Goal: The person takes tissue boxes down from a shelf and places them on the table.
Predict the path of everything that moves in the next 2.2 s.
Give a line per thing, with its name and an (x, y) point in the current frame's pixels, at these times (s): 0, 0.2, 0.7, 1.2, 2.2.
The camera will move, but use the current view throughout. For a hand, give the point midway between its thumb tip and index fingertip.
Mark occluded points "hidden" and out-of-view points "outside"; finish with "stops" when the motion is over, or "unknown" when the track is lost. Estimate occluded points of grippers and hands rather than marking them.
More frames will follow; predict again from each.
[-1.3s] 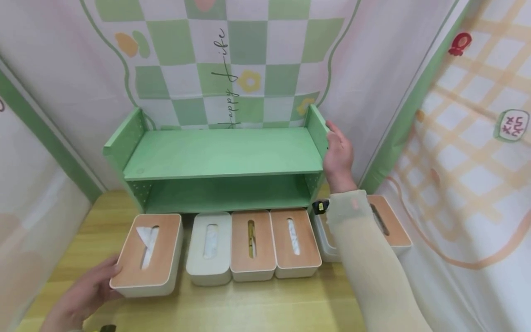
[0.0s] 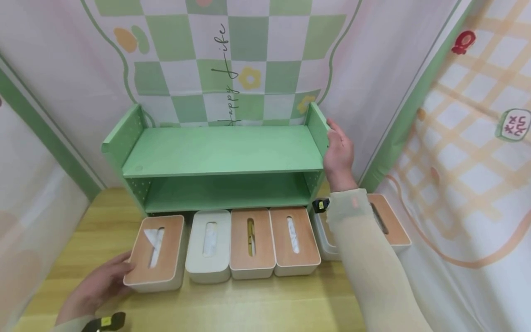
white tissue box with wooden lid and protruding tissue: (157, 252) (158, 251) (165, 245) stops
left hand: (145, 259) (146, 259) (156, 251) stops

